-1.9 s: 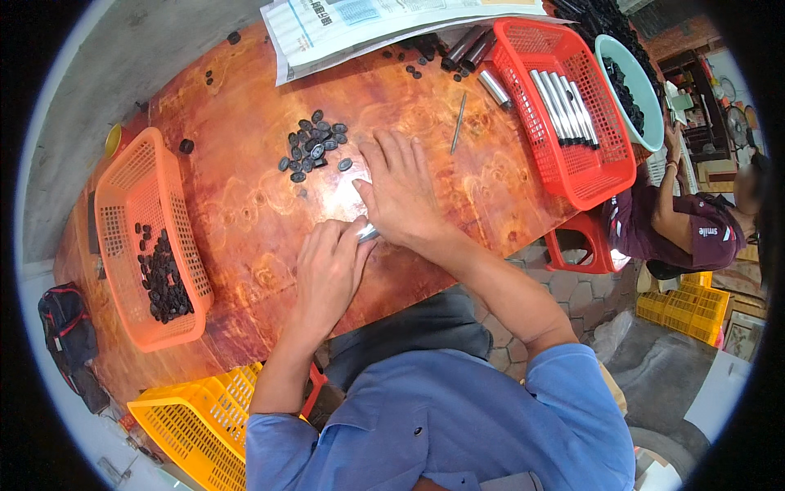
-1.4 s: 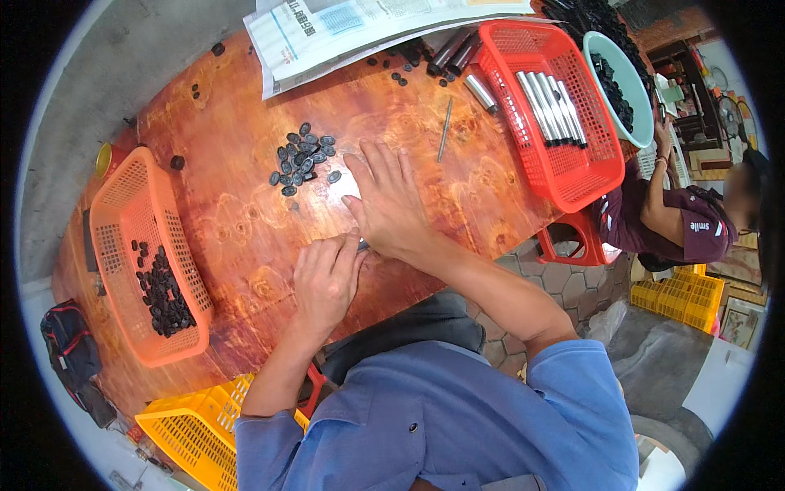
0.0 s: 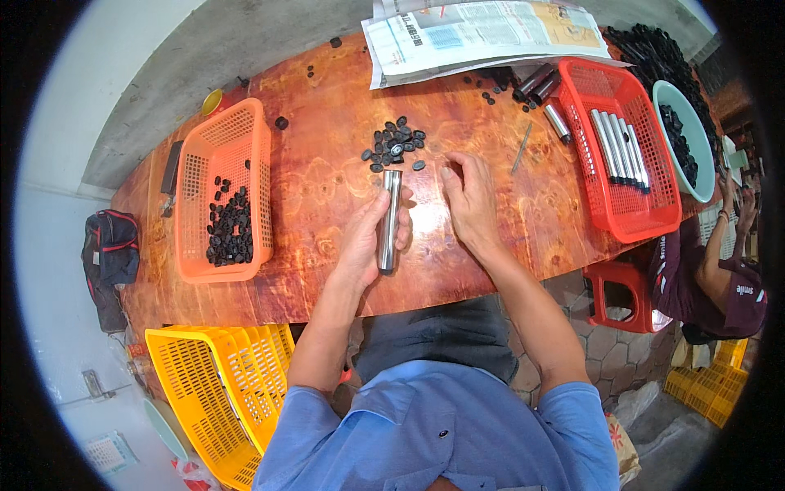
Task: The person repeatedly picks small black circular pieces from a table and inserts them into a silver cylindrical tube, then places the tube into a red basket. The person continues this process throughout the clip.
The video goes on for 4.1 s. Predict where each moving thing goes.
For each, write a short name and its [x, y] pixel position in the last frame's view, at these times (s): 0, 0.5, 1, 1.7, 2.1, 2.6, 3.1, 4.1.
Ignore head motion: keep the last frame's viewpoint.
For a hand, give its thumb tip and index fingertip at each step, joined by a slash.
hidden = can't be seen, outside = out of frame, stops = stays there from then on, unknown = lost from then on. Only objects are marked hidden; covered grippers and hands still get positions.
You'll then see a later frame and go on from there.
silver metal tube: [389, 221] [393, 206] [397, 194] [392, 191] [400, 192] [418, 190] [420, 188] [378, 168]
left hand: [380, 190]/[407, 194] [392, 172]/[414, 185] [385, 154]/[416, 171] [380, 159]/[409, 166] [388, 163]/[416, 164] [414, 178]/[421, 158] [425, 184]/[418, 151] [358, 153]/[372, 143]
right hand: [444, 171]/[453, 157] [443, 174]/[448, 162] [443, 176]/[446, 167] [442, 178]/[447, 170] [442, 179]/[447, 170] [449, 183]/[448, 170] [432, 174]/[433, 165] [424, 125]/[423, 122]

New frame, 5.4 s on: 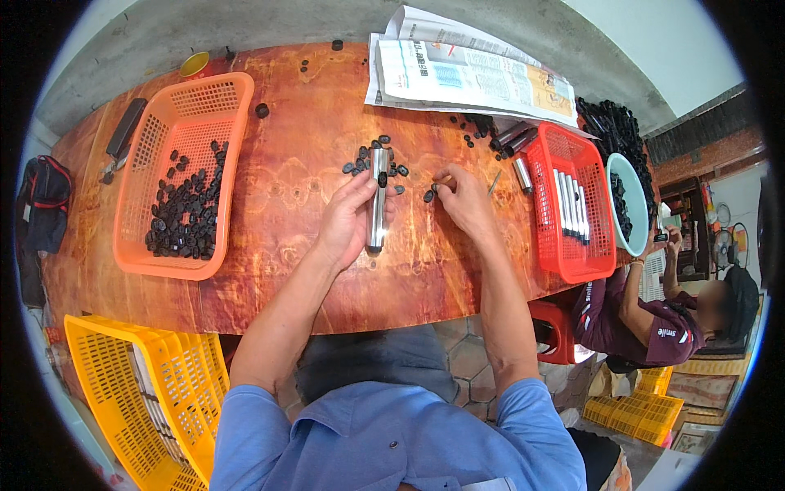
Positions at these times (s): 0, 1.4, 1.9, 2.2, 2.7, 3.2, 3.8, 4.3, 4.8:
silver metal tube: [377, 200] [376, 209] [373, 203] [375, 207] [380, 208] [398, 216] [391, 223] [389, 234] [399, 233]
small black oval piece: [429, 195] [420, 184] [426, 202] [429, 213] [431, 210] [408, 198] hidden hidden hidden
left hand: [372, 181]/[386, 173] [387, 187]/[394, 177] [378, 178]/[387, 168] [377, 184]/[394, 177] [373, 184]/[397, 178] [397, 196]/[411, 182] [395, 198]/[411, 198] [398, 197]/[411, 214] [412, 212]/[419, 219]
right hand: [442, 186]/[440, 179] [427, 190]/[426, 174] [428, 209]/[425, 194] [435, 220]/[431, 199] [433, 216]/[436, 201] [414, 209]/[417, 191] [408, 211]/[411, 191] [412, 186]/[405, 181] [431, 193]/[422, 182]

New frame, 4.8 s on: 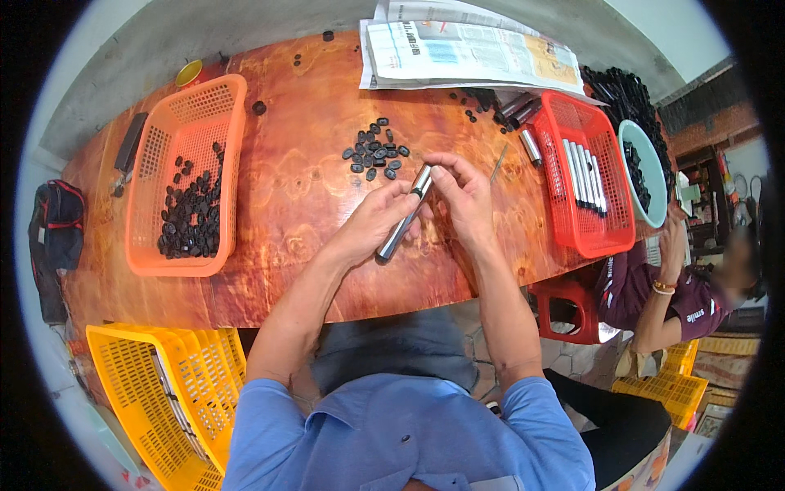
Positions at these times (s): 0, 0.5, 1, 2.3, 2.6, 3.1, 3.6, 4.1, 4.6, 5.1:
silver metal tube: [404, 215] [408, 209] [400, 219] [403, 226] [400, 228] [399, 229] [403, 227] [370, 193] [344, 236] [339, 228]
left hand: [415, 192]/[424, 199] [404, 225]/[408, 196] [390, 229]/[399, 204] [401, 237]/[402, 213] [398, 243]/[398, 217] [396, 241]/[399, 218] [400, 242]/[399, 221] [376, 203]/[369, 188] [330, 204]/[355, 210] [331, 193]/[355, 201]
right hand: [433, 171]/[423, 161] [429, 198]/[420, 188] [420, 216]/[416, 204] [408, 178]/[423, 155] [408, 180]/[429, 151] [407, 182]/[428, 150] [407, 181]/[431, 149] [429, 160]/[442, 146] [427, 159]/[437, 147] [435, 158]/[446, 147]

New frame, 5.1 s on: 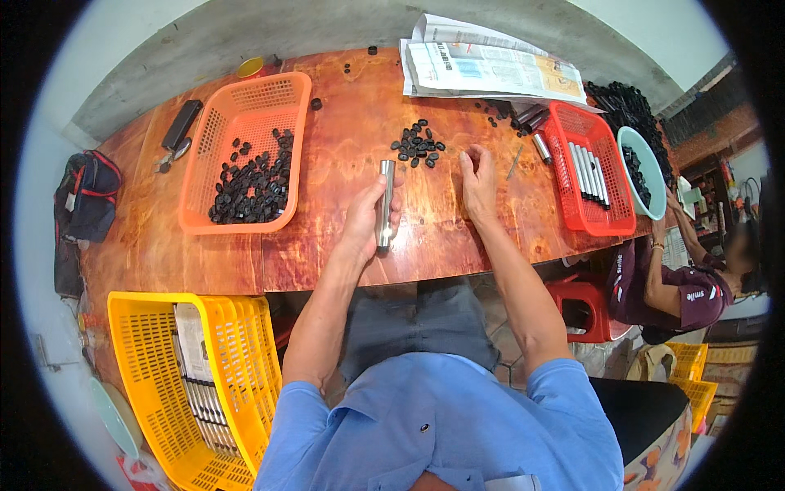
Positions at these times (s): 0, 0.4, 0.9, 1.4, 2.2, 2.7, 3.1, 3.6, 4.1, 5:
silver metal tube: [384, 206] [373, 203] [373, 204] [385, 188] [385, 185] [392, 155] [377, 194] [380, 202] [379, 201] [413, 218]
small black oval piece: hidden hidden hidden hidden hidden hidden hidden [419, 125] [462, 155] [453, 183]
left hand: [379, 175]/[398, 185] [365, 174]/[392, 179] [363, 176]/[384, 182] [380, 156]/[395, 170] [387, 154]/[396, 169] [410, 159]/[388, 161] [380, 168]/[385, 177] [381, 181]/[384, 173] [384, 185]/[373, 164] [418, 212]/[413, 190]
right hand: [462, 153]/[471, 147] [456, 156]/[470, 147] [455, 158]/[465, 152] [444, 164]/[455, 152] [448, 162]/[455, 151] [455, 162]/[459, 153] [453, 164]/[454, 157] [426, 121]/[420, 120] [467, 149]/[464, 143] [459, 189]/[454, 179]

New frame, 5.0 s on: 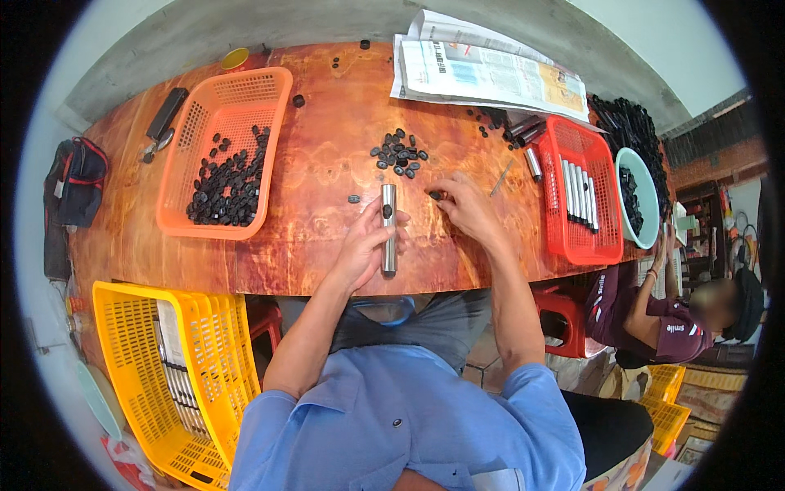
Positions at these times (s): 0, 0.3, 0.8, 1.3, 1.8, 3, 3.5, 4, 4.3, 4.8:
silver metal tube: [389, 230] [389, 231] [391, 232] [393, 241] [395, 263] [412, 211] [412, 217] [411, 221] [410, 222] [406, 227]
small black oval piece: [435, 195] [438, 198] [405, 214] hidden hidden hidden hidden hidden hidden hidden
left hand: [393, 226]/[392, 199] [390, 223]/[392, 198] [396, 228]/[393, 196] [393, 229]/[397, 205] [399, 235]/[411, 253] [401, 224]/[409, 199] [402, 230]/[410, 208] [404, 231]/[410, 213] stops
right hand: [441, 202]/[436, 191] [438, 205]/[440, 190] [412, 220]/[412, 205] [402, 233]/[401, 217] [415, 228]/[413, 218] [429, 207]/[423, 196] [431, 217]/[427, 206] [432, 222]/[431, 211] [420, 181]/[435, 165] [418, 185]/[439, 162]

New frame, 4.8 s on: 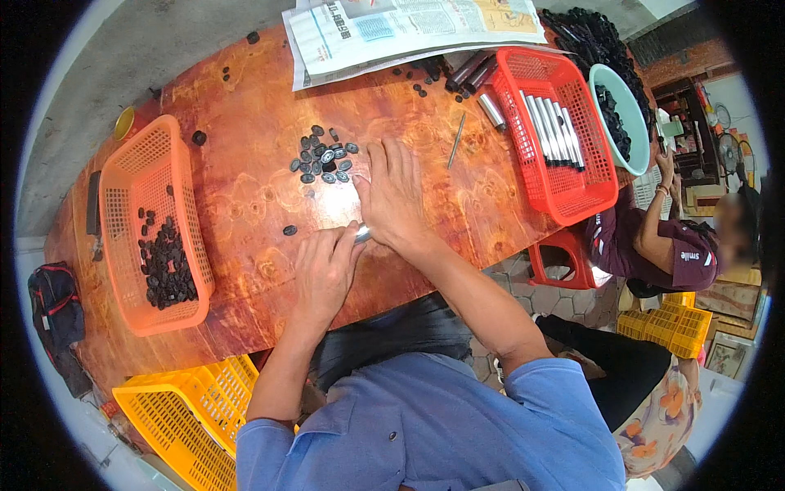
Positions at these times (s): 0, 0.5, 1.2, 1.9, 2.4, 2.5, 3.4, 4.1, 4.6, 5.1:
silver metal tube: [359, 234] [363, 234] [357, 227] [317, 253] [334, 249] [333, 247] [322, 247] [295, 273] [326, 261] [332, 239]
left hand: [359, 247]/[355, 225] [359, 248]/[355, 225] [356, 237]/[349, 215] [310, 225]/[332, 225] [329, 219]/[348, 221] [323, 214]/[348, 216] [297, 215]/[333, 219] [264, 253]/[294, 241] [324, 255]/[322, 227] [343, 255]/[318, 220]
right hand: [359, 179]/[375, 144] [361, 180]/[376, 142] [360, 167]/[377, 137] [376, 159]/[382, 146] [374, 158]/[380, 147] [374, 159]/[380, 147] [372, 163]/[377, 148] [323, 215]/[317, 192] [351, 228]/[345, 214] [341, 242]/[338, 220]

